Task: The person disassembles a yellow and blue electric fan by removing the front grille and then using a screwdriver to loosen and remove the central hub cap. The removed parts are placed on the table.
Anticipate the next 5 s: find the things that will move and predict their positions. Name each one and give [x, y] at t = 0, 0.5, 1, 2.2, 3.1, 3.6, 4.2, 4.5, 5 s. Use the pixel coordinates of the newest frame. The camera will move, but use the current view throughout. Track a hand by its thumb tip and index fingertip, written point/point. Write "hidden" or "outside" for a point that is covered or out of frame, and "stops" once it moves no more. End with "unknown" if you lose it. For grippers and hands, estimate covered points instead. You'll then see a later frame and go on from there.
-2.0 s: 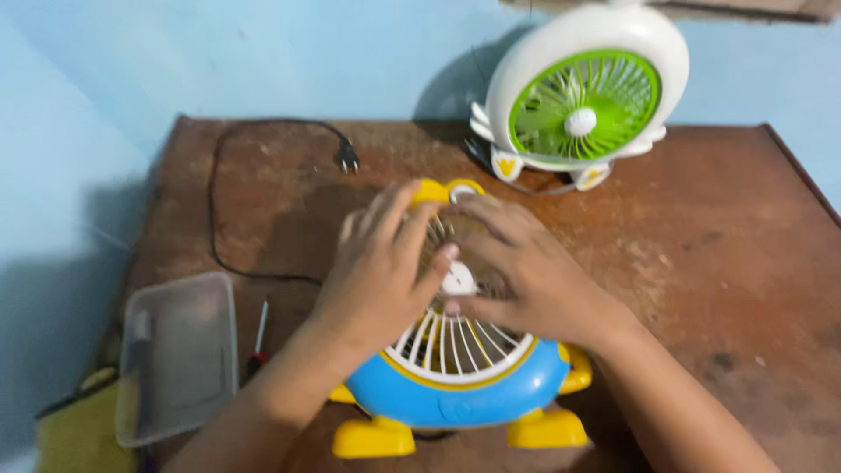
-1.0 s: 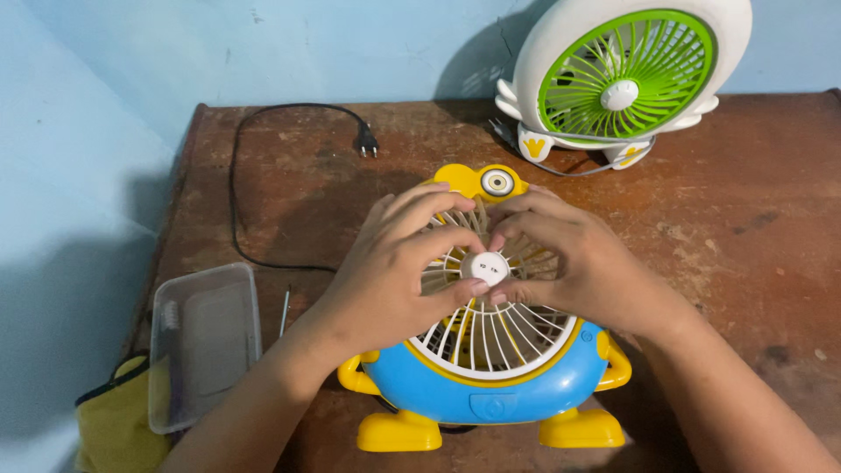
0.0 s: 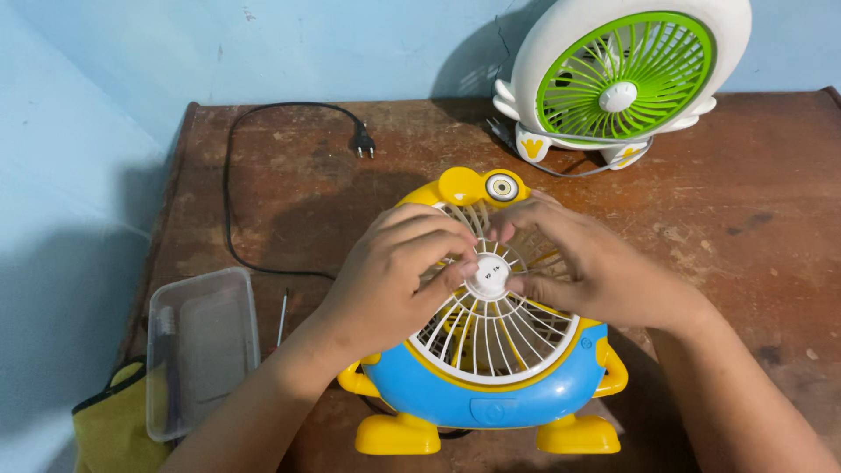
left hand: [473, 275]/[471, 254] [480, 278]/[485, 253] [463, 267]/[471, 269] [461, 260]/[467, 266] [468, 269]/[466, 261] [461, 266]/[472, 249] [440, 245]/[457, 247] [433, 244]/[438, 270] [450, 257]/[450, 251]
right hand: [506, 301]/[497, 237] [501, 315]/[490, 235] [507, 295]/[490, 237] [508, 290]/[489, 235] [501, 297]/[489, 238] [504, 295]/[486, 230] [512, 297]/[483, 224] stops

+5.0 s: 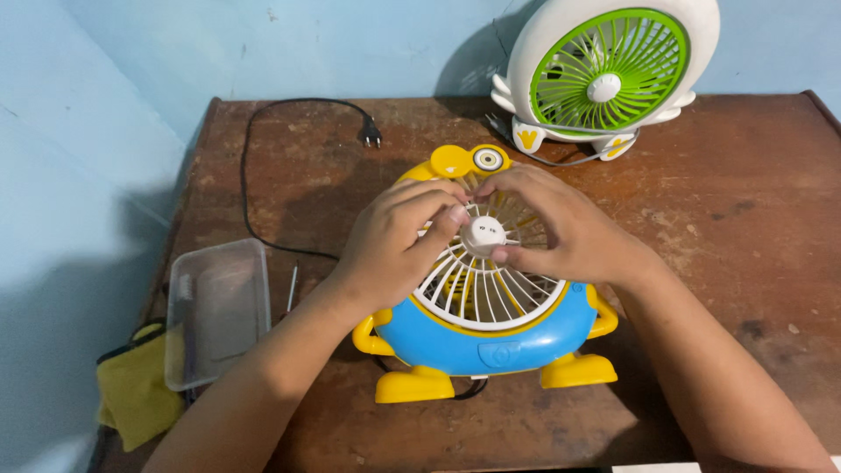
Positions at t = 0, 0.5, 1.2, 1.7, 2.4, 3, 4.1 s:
white round hub cap: [485, 233] [479, 233] [481, 236] [479, 233] [480, 224] [532, 238] [705, 325]
left hand: [457, 214]/[456, 212] [462, 219]/[463, 214] [460, 221]/[462, 212] [470, 231]/[468, 209] [478, 251]/[472, 206] [525, 267]/[532, 222] [697, 325]/[699, 309]
right hand: [499, 257]/[483, 188] [497, 258]/[478, 194] [502, 256]/[477, 197] [494, 263]/[474, 204] [493, 251]/[481, 203] [545, 272]/[545, 210] [705, 347]/[718, 302]

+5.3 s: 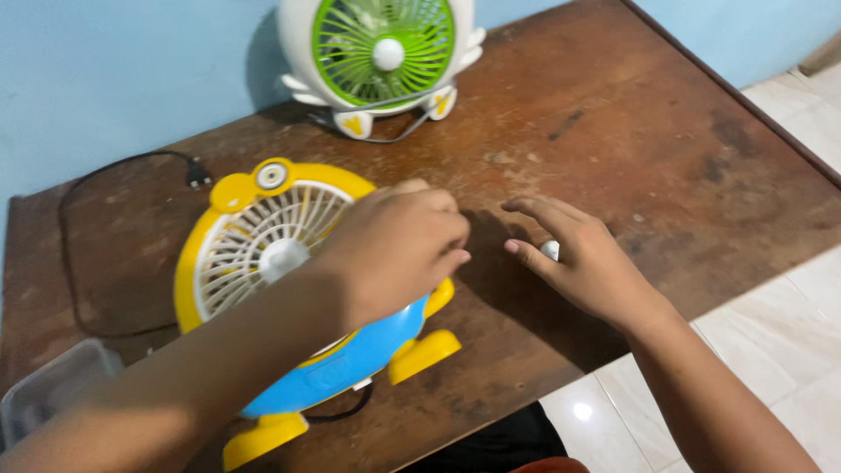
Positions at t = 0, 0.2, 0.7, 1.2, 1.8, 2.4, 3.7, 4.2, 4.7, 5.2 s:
white round hub cap: [551, 250] [551, 250] [551, 250] [551, 250] [551, 250] [551, 250] [551, 250] [551, 250] [604, 255] [609, 246]
white round front grille: [282, 261] [282, 261] [282, 261] [286, 264] [296, 261] [340, 275] [565, 275] [516, 255] [507, 237] [521, 214]
left hand: [462, 259]/[450, 253] [360, 270]/[354, 254] [213, 308]/[199, 276] [214, 313]/[196, 291] [212, 314]/[201, 277] [221, 325]/[216, 288] [568, 379]/[574, 348] [536, 344]/[545, 322] [531, 320]/[545, 292] [532, 293]/[547, 270]
right hand: [508, 250]/[510, 205] [439, 249]/[429, 207] [338, 254]/[323, 219] [351, 256]/[341, 215] [351, 255]/[337, 210] [417, 269]/[392, 235] [632, 292]/[612, 255] [598, 245]/[595, 211] [612, 277]/[612, 235] [617, 266]/[616, 223]

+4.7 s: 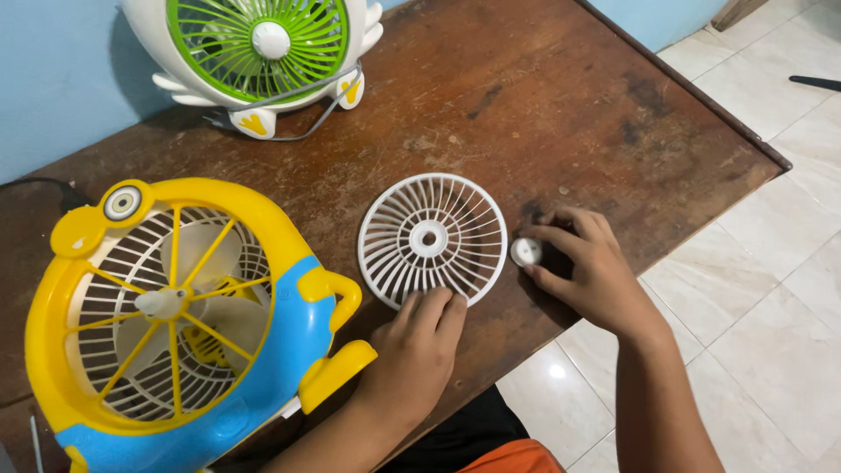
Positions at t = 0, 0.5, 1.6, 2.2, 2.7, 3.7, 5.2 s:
white round front grille: [430, 240] [445, 214] [465, 214] stops
red and black screwdriver: [35, 444] [35, 444] [35, 444] [35, 444] [35, 444] outside outside
yellow and blue fan: [181, 331] [181, 331] [181, 331] [181, 331] [181, 331] [171, 358] [69, 422]
left hand: [449, 331]/[460, 301] [451, 300]/[463, 275] outside/[384, 464] outside outside outside outside
right hand: [533, 274]/[529, 231] [535, 264]/[531, 219] [436, 300]/[428, 297] outside outside outside [139, 471]/[64, 421]

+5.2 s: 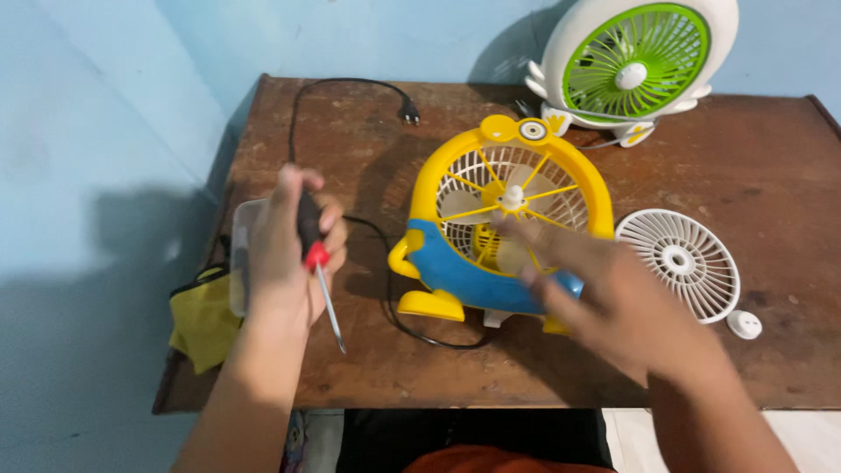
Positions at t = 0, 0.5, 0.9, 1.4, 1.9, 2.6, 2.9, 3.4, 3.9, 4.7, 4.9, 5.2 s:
red and black screwdriver: [311, 239] [453, 135] [473, 82] [510, 81] [517, 90] [532, 90] [533, 90] [536, 98] [541, 106] stops
yellow and blue fan: [509, 225] [517, 216] [529, 214] [533, 214] [536, 209] [535, 211] [534, 208] [534, 205] [531, 208] [526, 208] [530, 207] [533, 208]
left hand: [285, 175]/[314, 191] [440, 91]/[447, 95] [486, 32]/[481, 33] [552, 38]/[534, 21] [530, 45]/[544, 42] [557, 75]/[539, 49] [557, 79]/[538, 51] [575, 97]/[551, 61] [558, 108]/[553, 80] [549, 105]/[562, 61] [538, 95]/[560, 61] [558, 115]/[563, 62]
right hand: [533, 283]/[506, 222] [546, 177]/[528, 142] [546, 166]/[524, 135] [554, 152]/[529, 108] [535, 131]/[518, 91] [537, 142]/[522, 124] [527, 160]/[518, 125] [533, 155]/[521, 129] [537, 163]/[529, 141] [535, 159]/[520, 126] [541, 153]/[520, 134] [534, 169]/[523, 141]

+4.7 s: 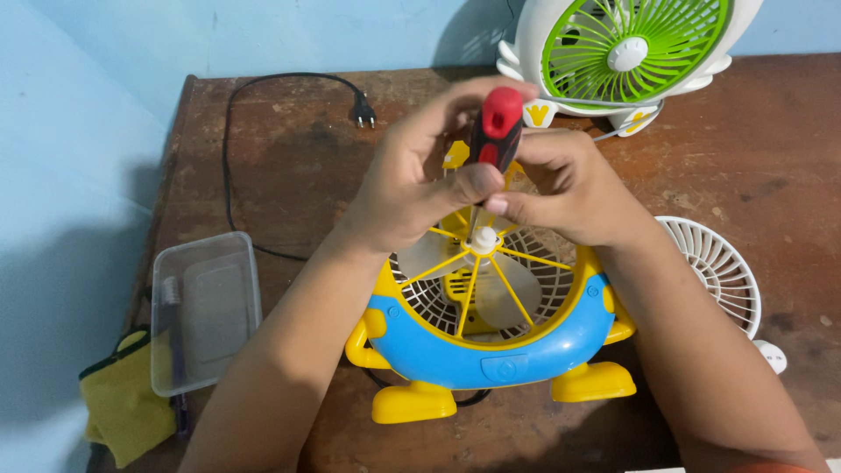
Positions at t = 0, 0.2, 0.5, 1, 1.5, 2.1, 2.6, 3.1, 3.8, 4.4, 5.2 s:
red and black screwdriver: [493, 152] [503, 153] [502, 156] [495, 157] [496, 158] [499, 164] [461, 152] [470, 146] [456, 144] [468, 144] [454, 131]
left hand: [493, 177]/[513, 105] [477, 163]/[512, 103] [507, 185]/[515, 106] [504, 186]/[509, 116] [501, 188]/[510, 125] [475, 171]/[509, 120] [469, 173]/[479, 112] [446, 129]/[492, 92] [466, 154]/[463, 59] [474, 160]/[488, 85] [445, 103]/[478, 91]
right hand: [496, 210]/[476, 169] [502, 203]/[476, 180] [494, 224]/[480, 189] [488, 227]/[475, 191] [486, 227]/[477, 194] [491, 223]/[472, 201] [501, 258]/[470, 226] [495, 254]/[473, 231] [497, 257]/[474, 231] [496, 254]/[476, 223] [503, 250]/[486, 231]

